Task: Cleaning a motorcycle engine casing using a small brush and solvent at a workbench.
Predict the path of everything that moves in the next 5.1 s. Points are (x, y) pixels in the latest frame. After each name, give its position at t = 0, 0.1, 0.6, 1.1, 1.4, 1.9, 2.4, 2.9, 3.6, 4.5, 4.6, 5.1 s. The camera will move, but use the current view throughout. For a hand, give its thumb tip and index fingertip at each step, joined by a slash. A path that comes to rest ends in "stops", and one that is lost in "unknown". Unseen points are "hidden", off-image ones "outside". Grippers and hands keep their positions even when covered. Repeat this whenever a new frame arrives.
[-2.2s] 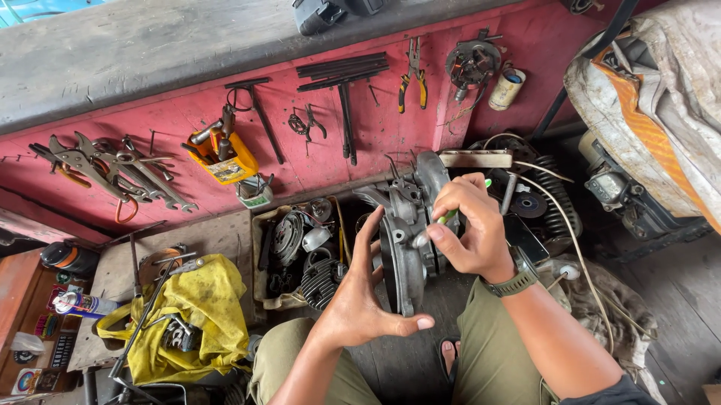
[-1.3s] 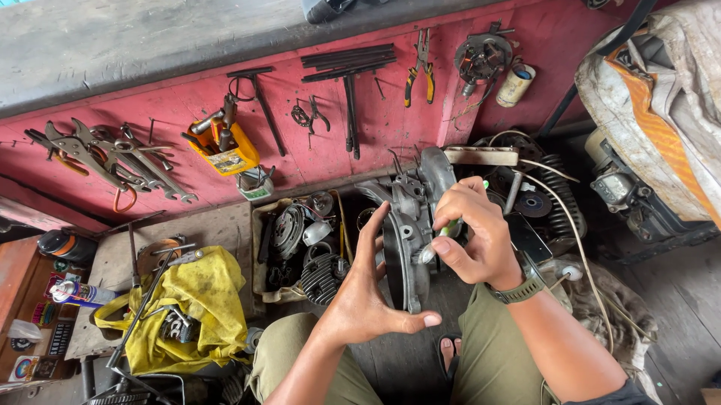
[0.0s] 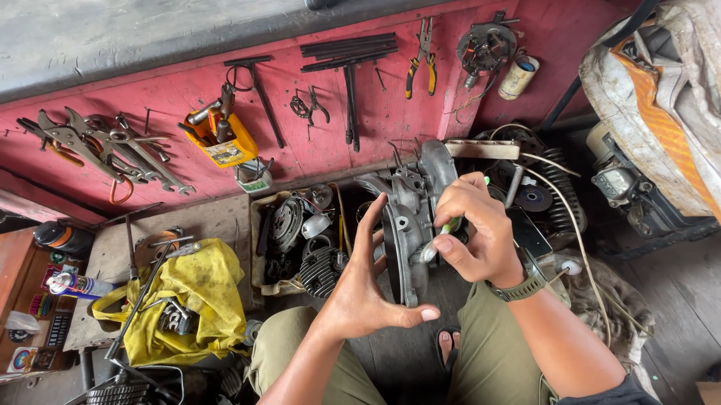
round grey metal engine cover: (404, 252) (405, 253) (401, 255) (399, 251) (398, 247) (396, 247) (396, 245) stops
green and white toothbrush: (449, 225) (454, 213) (455, 214) (452, 224) (461, 200) (457, 205) (458, 207) (453, 214) (448, 223) (452, 214) (442, 229) (441, 233)
left hand: (434, 311)/(385, 194) (428, 314)/(384, 196) (420, 322)/(385, 197) (418, 311)/(381, 194) (411, 306)/(381, 194) (400, 301)/(382, 192) (385, 289)/(380, 194) (382, 281)/(374, 194) (388, 270)/(372, 194) (391, 264)/(374, 195) (392, 265)/(376, 194) (389, 258)/(377, 197)
right hand: (439, 240)/(440, 229) (441, 220)/(443, 218) (440, 222)/(442, 220) (436, 236)/(443, 227) (440, 206)/(447, 207) (432, 211)/(441, 210) (433, 217)/(442, 214) (430, 228)/(438, 219) (423, 243)/(433, 228) (426, 226)/(436, 219) (413, 248)/(428, 238) (409, 253)/(425, 240)

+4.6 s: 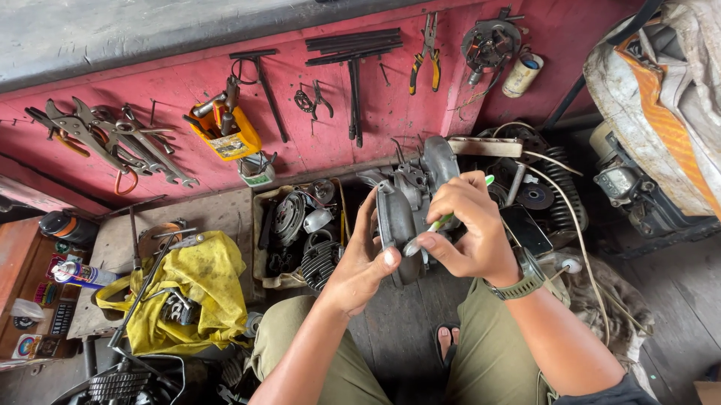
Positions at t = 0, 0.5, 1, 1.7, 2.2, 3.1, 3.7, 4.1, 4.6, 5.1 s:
green and white toothbrush: (444, 219) (443, 223) (440, 226) (460, 202) (457, 205) (461, 198) (436, 231) (438, 226) (458, 202) (447, 209)
left hand: (394, 253)/(379, 186) (392, 247)/(380, 189) (386, 241)/(379, 188) (377, 240)/(373, 189) (374, 236)/(373, 189) (369, 223)/(380, 186) (369, 215)/(381, 187) (367, 219)/(382, 200) (370, 211)/(400, 191) (374, 207)/(393, 194)
right hand: (415, 237)/(430, 228) (411, 242)/(427, 230) (410, 250)/(424, 233) (432, 218)/(446, 208) (428, 220)/(444, 209) (434, 211)/(449, 203) (402, 260)/(423, 238) (405, 250)/(424, 232) (427, 211)/(443, 207) (418, 226)/(430, 211)

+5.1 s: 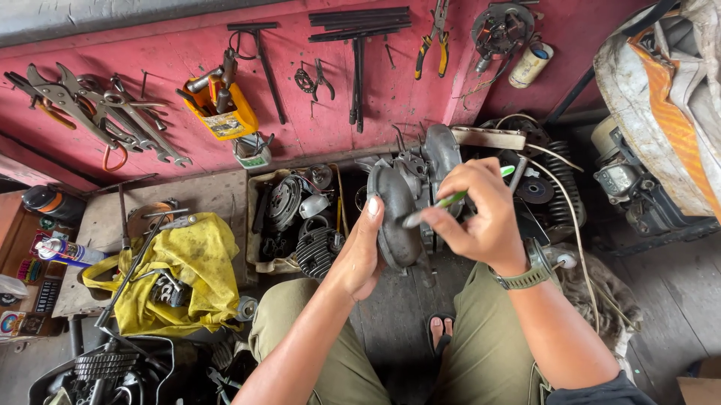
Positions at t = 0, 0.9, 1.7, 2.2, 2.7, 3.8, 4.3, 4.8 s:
round grey metal engine cover: (393, 214) (393, 213) (395, 213) (395, 212) (396, 212) (378, 206) (367, 202) (354, 200)
green and white toothbrush: (455, 198) (449, 207) (456, 200) (452, 206) stops
left hand: (378, 194)/(396, 181) (377, 193)/(398, 182) (379, 196)/(395, 178) (378, 197)/(393, 181) (376, 208)/(388, 190) (360, 190)/(395, 176) (335, 184)/(389, 170) (322, 190)/(368, 173)
right hand: (424, 214)/(436, 200) (415, 226)/(433, 210) (426, 209)/(445, 203) (419, 221)/(435, 208) (414, 237)/(433, 216) (409, 239)/(433, 219) (406, 237)/(434, 220) (400, 232)/(429, 218)

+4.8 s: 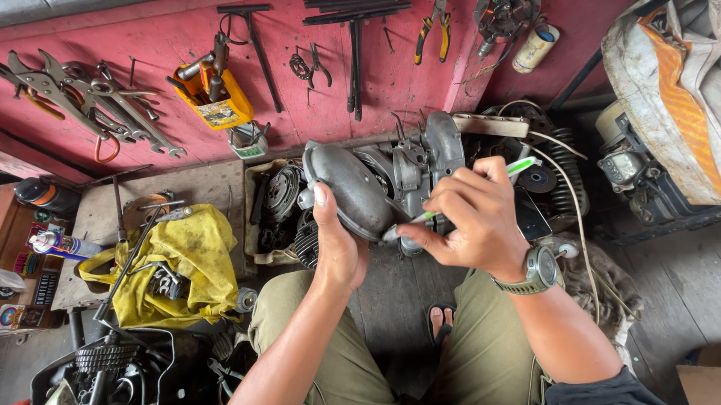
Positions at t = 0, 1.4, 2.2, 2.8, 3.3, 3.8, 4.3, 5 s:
round grey metal engine cover: (350, 192) (351, 190) (351, 185) (356, 174) (359, 174) (361, 176) (366, 178) (369, 179)
green and white toothbrush: (454, 204) (461, 195) (470, 191) (470, 195) (468, 197) stops
left hand: (316, 182)/(365, 164) (304, 187)/(375, 169) (385, 234)/(378, 174) (374, 222)/(354, 156) (363, 205)/(345, 148) (359, 201)/(341, 150) (360, 195)/(347, 153) (364, 191)/(348, 153)
right hand: (398, 225)/(429, 211) (410, 211)/(438, 200) (422, 205)/(452, 196) (417, 213)/(446, 198) (409, 223)/(440, 200) (408, 222)/(431, 200) (406, 223)/(430, 207) (411, 220)/(434, 206)

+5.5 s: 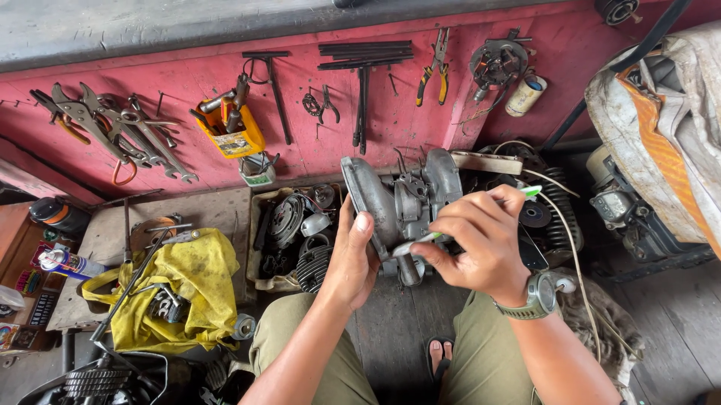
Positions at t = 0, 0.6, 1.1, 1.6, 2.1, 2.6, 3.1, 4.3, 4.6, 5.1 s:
green and white toothbrush: (461, 225) (457, 228) (464, 226) (465, 225) (460, 229) (468, 221) (477, 219) (469, 227) stops
left hand: (366, 214)/(356, 186) (368, 211)/(359, 185) (368, 210)/(358, 186) (366, 210)/(359, 187) (367, 209)/(357, 187) (371, 209)/(355, 188) (361, 204)/(365, 192) (365, 208)/(366, 195) stops
right hand: (409, 246)/(431, 231) (406, 252)/(428, 235) (412, 251)/(433, 233) (412, 251)/(431, 232) (406, 252)/(428, 236) (414, 241)/(438, 226) (427, 238)/(447, 225) (415, 250)/(436, 235) stops

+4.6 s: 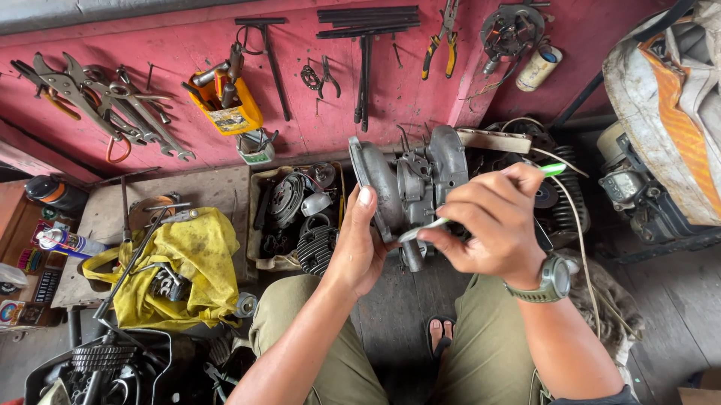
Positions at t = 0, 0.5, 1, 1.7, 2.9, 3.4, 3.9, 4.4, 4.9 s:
round grey metal engine cover: (379, 189) (380, 189) (381, 190) (391, 193) (403, 201) stops
left hand: (367, 184)/(369, 172) (368, 184)/(372, 173) (371, 184)/(369, 173) (379, 190)/(375, 169) (389, 195)/(414, 205) (382, 200)/(422, 221) (359, 199)/(424, 222) (348, 195)/(422, 210) (347, 192)/(422, 204)
right hand: (417, 231)/(438, 215) (415, 232)/(436, 216) (406, 239)/(427, 223) (418, 234)/(439, 215) (412, 251)/(431, 226) (422, 243)/(440, 218) (429, 237)/(444, 215) (424, 240)/(440, 216) (422, 236)/(439, 219)

